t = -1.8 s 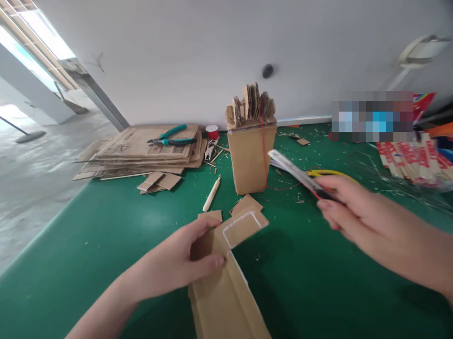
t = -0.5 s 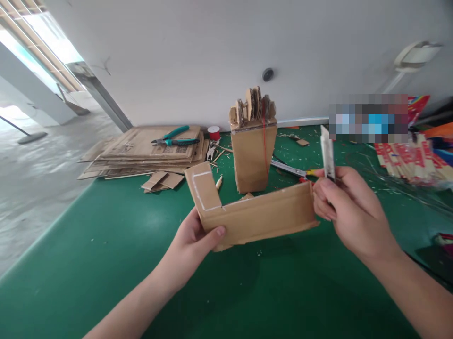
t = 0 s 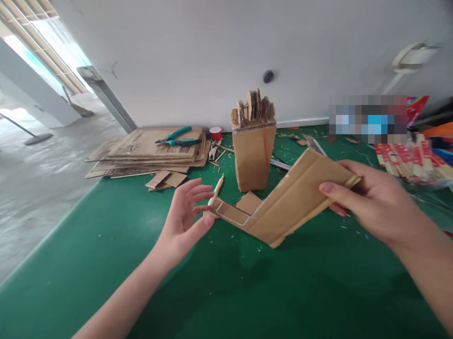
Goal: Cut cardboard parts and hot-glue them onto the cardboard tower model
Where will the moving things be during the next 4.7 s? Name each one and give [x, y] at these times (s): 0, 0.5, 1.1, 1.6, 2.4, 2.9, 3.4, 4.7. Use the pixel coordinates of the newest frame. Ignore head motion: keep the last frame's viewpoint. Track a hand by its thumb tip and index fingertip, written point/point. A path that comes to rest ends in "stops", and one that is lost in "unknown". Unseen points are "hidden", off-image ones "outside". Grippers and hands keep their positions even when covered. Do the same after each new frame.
utility knife: [316, 148] [366, 126] [261, 210] [262, 210] [259, 206] [260, 207] [260, 210] [258, 211]
large cardboard panel: [297, 196] [265, 187] [262, 167] [263, 166] [263, 166] [265, 167] [266, 168] [273, 170]
small white-outlined cardboard rectangle: [231, 213] [238, 227] [241, 204] [242, 205] [243, 207] [246, 205] stops
left hand: [215, 214]/[206, 185] [233, 225]/[235, 228] [235, 205]/[236, 206] [236, 207]/[236, 210] [237, 210]/[237, 215] [242, 206]/[244, 211] stops
right hand: [316, 186]/[317, 179] [355, 162]/[327, 165] [273, 224]/[270, 223] [273, 223]/[271, 214] [289, 234]/[268, 206] [280, 229]/[271, 211] [290, 242]/[269, 212] [282, 241]/[265, 212]

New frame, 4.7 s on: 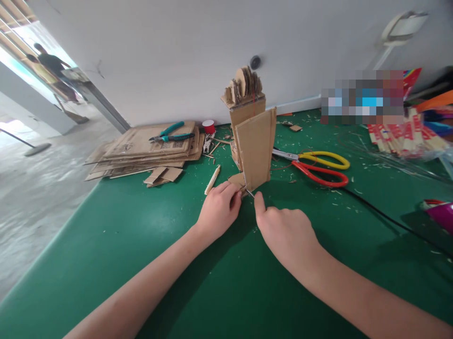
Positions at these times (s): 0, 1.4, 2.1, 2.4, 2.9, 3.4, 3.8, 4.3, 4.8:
utility knife: [251, 195] [257, 208] [251, 196] [249, 193] stops
large cardboard panel: [256, 150] [278, 158] [265, 146] [261, 148] [253, 142] stops
small white-outlined cardboard rectangle: [241, 192] [238, 206] [231, 195] [236, 189] [231, 184] [230, 193] [232, 189] stops
plain cardboard square: [237, 180] [241, 184] [224, 176] stops
left hand: [237, 193]/[240, 199] [229, 195]/[239, 196] [237, 202]/[232, 186] [234, 192]/[235, 195] [229, 188]/[231, 191] [231, 190]/[231, 191] [231, 189]/[232, 191] [229, 189]/[232, 189] [230, 188]/[232, 193]
right hand: [274, 220]/[258, 196] [287, 234]/[263, 209] [274, 216]/[255, 195] [274, 215]/[255, 193] [273, 217]/[256, 194] [272, 207]/[260, 191] [260, 208]/[254, 196] stops

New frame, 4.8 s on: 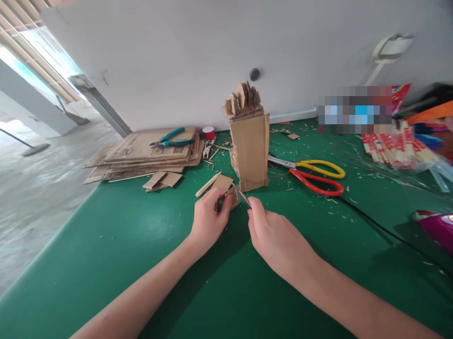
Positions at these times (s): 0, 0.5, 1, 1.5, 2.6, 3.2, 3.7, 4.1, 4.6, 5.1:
right hand: [258, 216]/[250, 203] [257, 216]/[248, 201] [263, 222]/[249, 200] [263, 224]/[250, 201] [261, 225]/[250, 201] [257, 224]/[253, 217] [255, 221]/[251, 207] [260, 224]/[253, 213] [255, 218]/[249, 206] [255, 220]/[248, 203]

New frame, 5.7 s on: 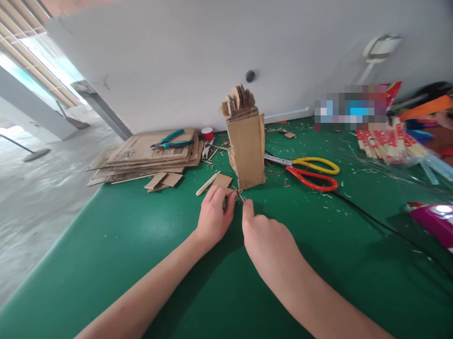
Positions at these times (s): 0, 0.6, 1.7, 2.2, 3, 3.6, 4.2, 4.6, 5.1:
utility knife: [242, 198] [232, 191] [239, 195] [238, 192] [239, 197] [237, 194] [237, 195] stops
left hand: [233, 194]/[234, 197] [226, 189]/[228, 192] [223, 190]/[222, 200] [228, 193]/[226, 202] [226, 192]/[220, 204] [224, 191]/[217, 204] [227, 193]/[222, 205] stops
right hand: [253, 224]/[249, 203] [243, 209]/[240, 199] [248, 201]/[256, 212] [245, 198]/[253, 209] [245, 202]/[254, 217] [242, 201]/[252, 213] [245, 201]/[254, 212] stops

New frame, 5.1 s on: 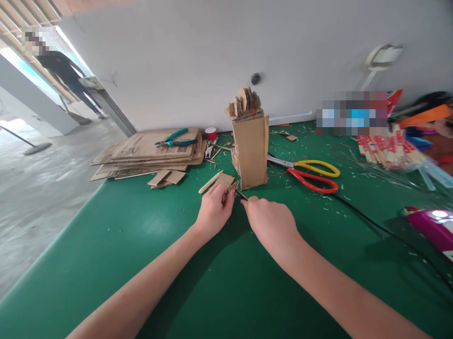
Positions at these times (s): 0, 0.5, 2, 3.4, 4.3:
utility knife: [242, 196] [243, 195] [238, 192] [238, 195] [253, 200]
small white-outlined cardboard rectangle: [229, 191] [231, 190] [230, 188] [231, 191] [220, 185]
left hand: [230, 191]/[224, 202] [231, 191]/[224, 202] [230, 191]/[224, 201] [231, 193]/[227, 202] [225, 188]/[218, 184]
right hand: [248, 202]/[256, 211] [249, 202]/[256, 212] [252, 206]/[246, 192] [252, 213]/[247, 198] [273, 220]/[262, 208]

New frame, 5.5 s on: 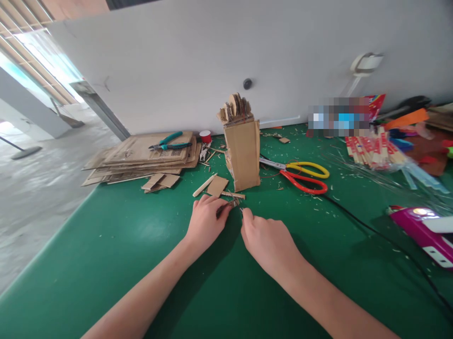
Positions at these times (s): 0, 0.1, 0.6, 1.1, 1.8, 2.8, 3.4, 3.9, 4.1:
utility knife: [241, 209] [241, 209] [241, 210] [241, 211] [241, 211] [239, 217] [240, 216] [241, 213] [252, 204]
small white-outlined cardboard rectangle: [228, 205] [227, 205] [228, 207] [227, 206] [228, 206] [226, 208] [223, 207] [217, 190] [214, 191]
left hand: [229, 206]/[229, 210] [229, 206]/[229, 211] [229, 206]/[229, 212] [229, 206]/[229, 212] [228, 207]/[229, 212] [227, 206]/[230, 211] [227, 204]/[229, 210] [210, 196]/[217, 187] [215, 202]/[223, 189]
right hand: [252, 223]/[249, 219] [252, 223]/[248, 219] [253, 224]/[249, 219] [254, 225]/[249, 220] [260, 228]/[247, 215] [255, 233]/[248, 220] [256, 233]/[248, 225] [257, 229]/[249, 221] [267, 212]/[264, 213]

